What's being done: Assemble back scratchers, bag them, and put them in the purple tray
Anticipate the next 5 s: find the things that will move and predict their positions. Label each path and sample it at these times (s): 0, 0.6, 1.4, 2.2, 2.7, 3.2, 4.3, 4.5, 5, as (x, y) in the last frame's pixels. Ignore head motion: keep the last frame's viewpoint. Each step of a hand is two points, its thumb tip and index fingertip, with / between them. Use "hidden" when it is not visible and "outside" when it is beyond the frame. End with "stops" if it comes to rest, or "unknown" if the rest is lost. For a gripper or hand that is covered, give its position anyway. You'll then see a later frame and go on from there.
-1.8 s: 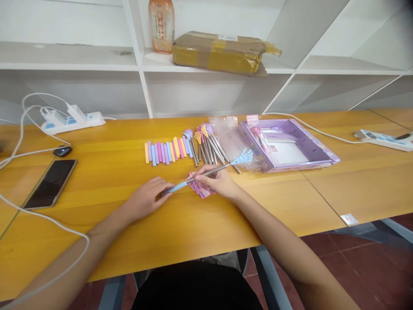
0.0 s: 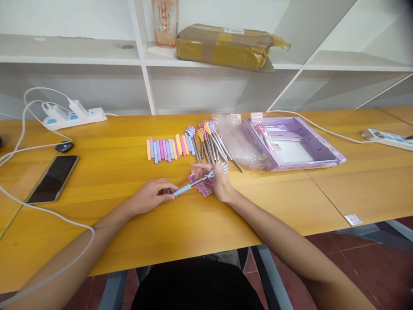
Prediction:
light blue handle grip: (182, 190) (183, 190) (172, 181) (158, 179) (95, 196) (116, 196) (175, 199) stops
telescopic metal rod with blue claw: (207, 177) (206, 178) (196, 167) (182, 176) (206, 186) (210, 187) (198, 200) stops
left hand: (177, 196)/(179, 195) (178, 196)/(179, 195) (170, 185)/(170, 190) (153, 181)/(149, 186) (98, 189)/(98, 190) (117, 195)/(117, 197) (180, 202)/(172, 203) stops
right hand: (216, 163)/(191, 166) (214, 166)/(187, 172) (200, 172)/(202, 153) (201, 173)/(196, 172) (296, 178)/(287, 176) (289, 181)/(286, 177) (207, 202)/(207, 201) stops

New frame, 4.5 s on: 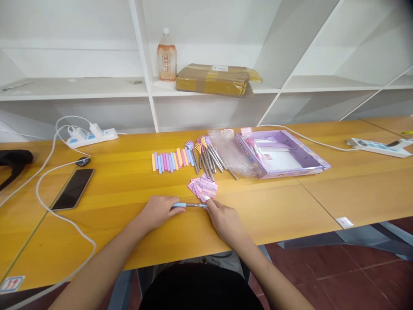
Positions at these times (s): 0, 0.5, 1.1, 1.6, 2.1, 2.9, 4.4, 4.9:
light blue handle grip: (177, 205) (178, 205) (131, 208) (128, 208) (134, 224) (179, 226) (125, 221) (179, 226)
telescopic metal rod with blue claw: (198, 206) (199, 206) (209, 200) (208, 201) (211, 210) (202, 221) (214, 211) (202, 226)
left hand: (183, 208)/(176, 209) (182, 208)/(174, 210) (132, 210)/(124, 213) (133, 209)/(126, 214) (141, 227)/(140, 224) (183, 228)/(180, 227) (128, 223)/(129, 219) (181, 231)/(180, 225)
right hand: (207, 207)/(208, 208) (209, 208)/(207, 206) (281, 199)/(279, 198) (276, 197)/(275, 198) (274, 200)/(271, 200) (210, 220)/(213, 223) (289, 207)/(283, 201) (215, 225)/(213, 228)

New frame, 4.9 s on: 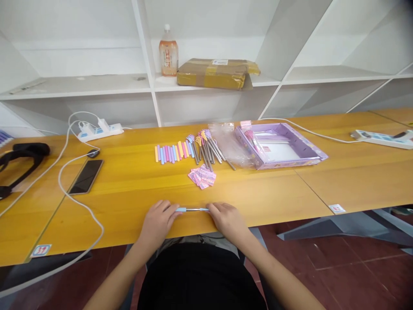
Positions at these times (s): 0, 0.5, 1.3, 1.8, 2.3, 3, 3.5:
light blue handle grip: (179, 209) (177, 211) (154, 209) (124, 208) (128, 207) (179, 210) (179, 211)
telescopic metal rod with blue claw: (200, 209) (200, 209) (202, 205) (207, 202) (209, 198) (201, 204) (201, 205)
left hand: (181, 212)/(180, 209) (180, 214)/(178, 213) (150, 210)/(148, 208) (125, 210)/(125, 207) (126, 210)/(128, 206) (178, 212)/(176, 214) (176, 212)/(177, 215)
right hand: (211, 209)/(210, 212) (207, 211)/(208, 212) (246, 202)/(238, 199) (288, 201)/(277, 195) (287, 195)/(285, 193) (217, 203)/(216, 207) (216, 205)/(216, 207)

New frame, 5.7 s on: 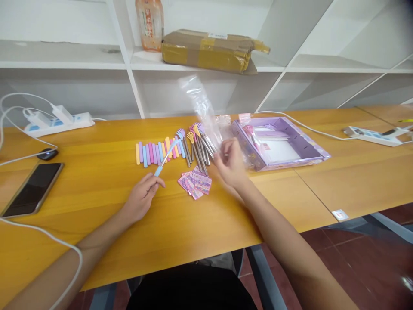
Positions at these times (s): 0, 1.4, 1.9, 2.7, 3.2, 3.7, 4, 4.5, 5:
light blue handle grip: hidden (211, 187) (205, 189) (205, 189) (204, 195) (200, 195) (198, 195) (194, 195) (176, 184)
telescopic metal rod with blue claw: hidden (190, 157) (189, 163) (188, 160) (180, 178) (176, 185) (175, 187) (169, 187) (140, 171)
clear plastic bag: (204, 112) (129, 172) (148, 178) (136, 188) (133, 178) (136, 180) (134, 179) (146, 177) (148, 174)
right hand: (218, 153)/(221, 150) (198, 172)/(190, 175) (186, 183)/(187, 184) (181, 189)/(183, 181) (191, 186)/(193, 198) (187, 191)/(188, 199) (186, 193)/(186, 201) (182, 196)/(184, 199) (190, 194)/(186, 188)

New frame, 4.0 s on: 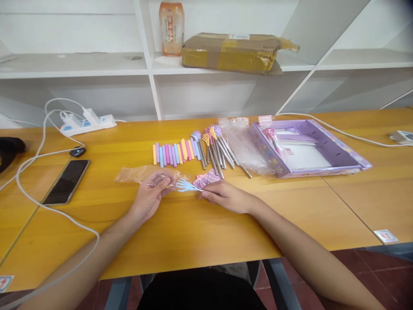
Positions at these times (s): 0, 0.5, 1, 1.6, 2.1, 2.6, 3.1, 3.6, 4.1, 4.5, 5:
light blue handle grip: (214, 197) (210, 197) (192, 185) (176, 192) (179, 192) (184, 199) (187, 204) (193, 249) (194, 267) (195, 279) (193, 291)
telescopic metal rod with blue claw: (191, 188) (185, 188) (158, 171) (149, 166) (159, 164) (164, 168) (166, 169) (179, 198) (183, 215) (186, 222) (187, 235)
clear plastic bag: (152, 178) (163, 176) (165, 174) (160, 179) (166, 176) (169, 177) (172, 183) (183, 222) (189, 242) (190, 250) (190, 259)
left hand: (170, 179)/(169, 176) (173, 181)/(170, 177) (165, 176)/(165, 175) (187, 198)/(187, 197) (190, 202)/(189, 199) (193, 210)/(190, 208) (193, 215)/(197, 198) (167, 178)/(167, 173) (176, 182)/(174, 182) (179, 187)/(176, 194) (182, 191)/(181, 195)
right hand: (202, 194)/(201, 202) (198, 198)/(199, 201) (208, 196)/(202, 189) (191, 213)/(189, 196) (195, 213)/(192, 210) (190, 206)/(193, 194) (193, 212)/(192, 189) (210, 270)/(198, 245) (213, 187)/(217, 184) (216, 189)/(218, 180) (213, 189)/(214, 180)

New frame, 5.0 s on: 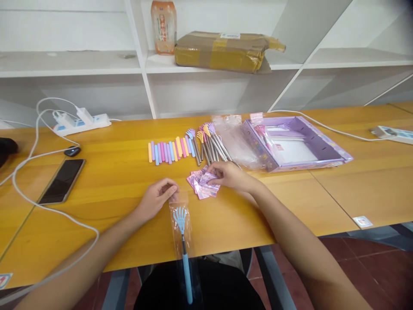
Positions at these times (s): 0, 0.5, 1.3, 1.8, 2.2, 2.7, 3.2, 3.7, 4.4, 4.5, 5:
light blue handle grip: (188, 278) (187, 287) (188, 286) (189, 285) (189, 286) (190, 285) (190, 285) (190, 286) (191, 285) (191, 278) (218, 189)
telescopic metal rod with blue claw: (182, 228) (184, 241) (187, 243) (188, 242) (189, 242) (190, 242) (191, 242) (191, 242) (192, 242) (190, 236) (200, 158)
clear plastic bag: (185, 250) (185, 255) (188, 257) (189, 256) (189, 256) (190, 256) (190, 256) (190, 256) (191, 256) (190, 249) (204, 166)
pink label card: (208, 180) (194, 185) (187, 189) (187, 196) (188, 196) (189, 198) (190, 205) (189, 206) (190, 208) (186, 202) (177, 131)
left hand: (177, 187)/(176, 191) (181, 191)/(176, 186) (186, 206)/(186, 190) (186, 207)/(186, 191) (184, 205)/(186, 190) (186, 206)/(188, 194) (186, 210)/(190, 195) (186, 207)/(188, 185) (190, 235)/(197, 198) (189, 226)/(194, 198) (172, 185)/(171, 173)
right hand: (207, 184)/(208, 176) (198, 186)/(197, 185) (193, 192)/(192, 187) (193, 196)/(188, 192) (198, 187)/(188, 192) (203, 182)/(190, 191) (203, 181)/(190, 190) (191, 205)/(184, 192) (193, 202)/(185, 192) (196, 194)/(186, 191) (207, 181)/(205, 178)

